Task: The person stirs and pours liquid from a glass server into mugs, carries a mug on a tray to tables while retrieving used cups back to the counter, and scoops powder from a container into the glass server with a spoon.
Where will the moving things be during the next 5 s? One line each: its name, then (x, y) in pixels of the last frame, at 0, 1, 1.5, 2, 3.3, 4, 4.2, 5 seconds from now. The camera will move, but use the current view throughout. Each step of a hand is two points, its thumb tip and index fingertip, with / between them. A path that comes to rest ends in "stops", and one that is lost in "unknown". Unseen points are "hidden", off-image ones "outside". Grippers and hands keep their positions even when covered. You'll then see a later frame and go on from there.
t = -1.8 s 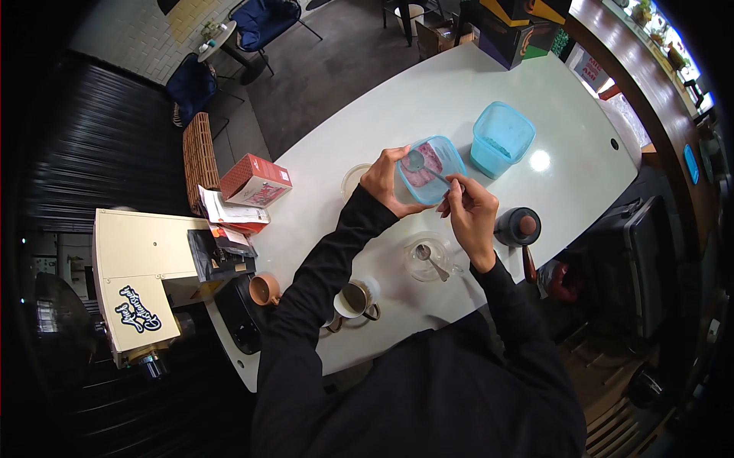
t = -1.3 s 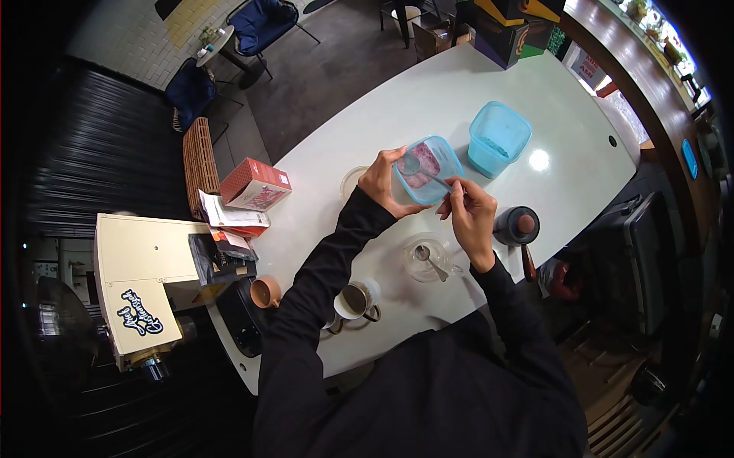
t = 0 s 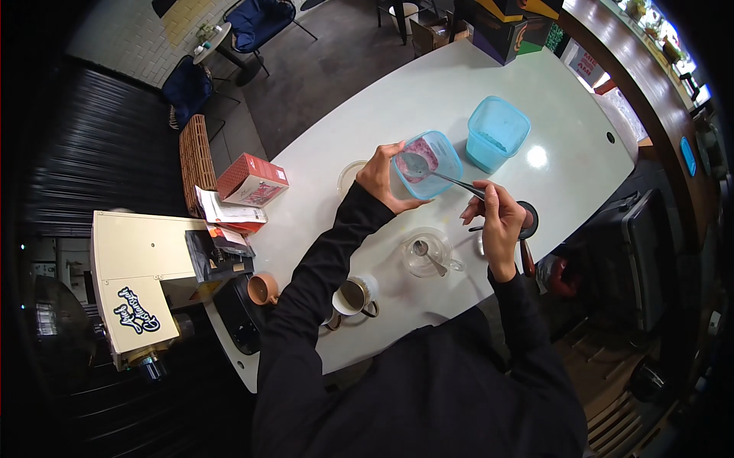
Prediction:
open blue plastic container with pink powder: (427, 165) (410, 141) stops
large long-handled metal spoon: (445, 179) (463, 160) (467, 162) (453, 188) (471, 220) (466, 226) (470, 229) (472, 224)
small metal teaspoon: (430, 258) (430, 258) (430, 258) (430, 258) (428, 259) (411, 273) (410, 275) (400, 272)
left hand: (428, 200)/(402, 147) (415, 182)/(383, 124) (402, 178)/(373, 121) (286, 256)/(279, 236) (459, 279)/(445, 264) (415, 287)/(412, 285) (412, 290)/(409, 288) (389, 293)/(389, 293)
right hand: (491, 186)/(473, 185) (531, 176)/(508, 172) (543, 179)/(519, 173) (537, 199)/(513, 193) (539, 187)/(519, 195) (536, 197)/(517, 205) (539, 206)/(519, 212) (543, 203)/(523, 208)

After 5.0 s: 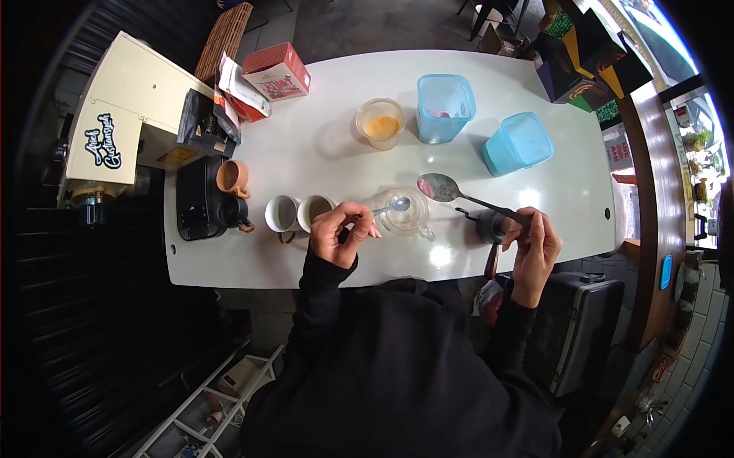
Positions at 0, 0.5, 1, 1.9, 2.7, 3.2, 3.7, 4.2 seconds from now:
large long-handled metal spoon: (470, 199) (460, 201) (455, 202) (455, 201) (452, 204) (460, 195) (459, 188) (447, 186)
small metal teaspoon: (383, 210) (372, 209) (368, 210) (370, 210) (370, 208) (369, 206) (309, 206) (299, 223)
left hand: (372, 218)/(368, 220) (347, 217)/(350, 223) (340, 218)/(343, 222) (344, 217)/(345, 223) (344, 214)/(347, 218) (335, 211)/(341, 218) (266, 224)/(272, 230) (270, 230)/(278, 233)
right hand: (540, 214)/(520, 210) (531, 207)/(510, 208) (523, 205)/(503, 211) (519, 209)/(502, 212) (516, 207)/(498, 210) (531, 205)/(511, 202) (532, 201)/(512, 196) (521, 190)/(500, 189)

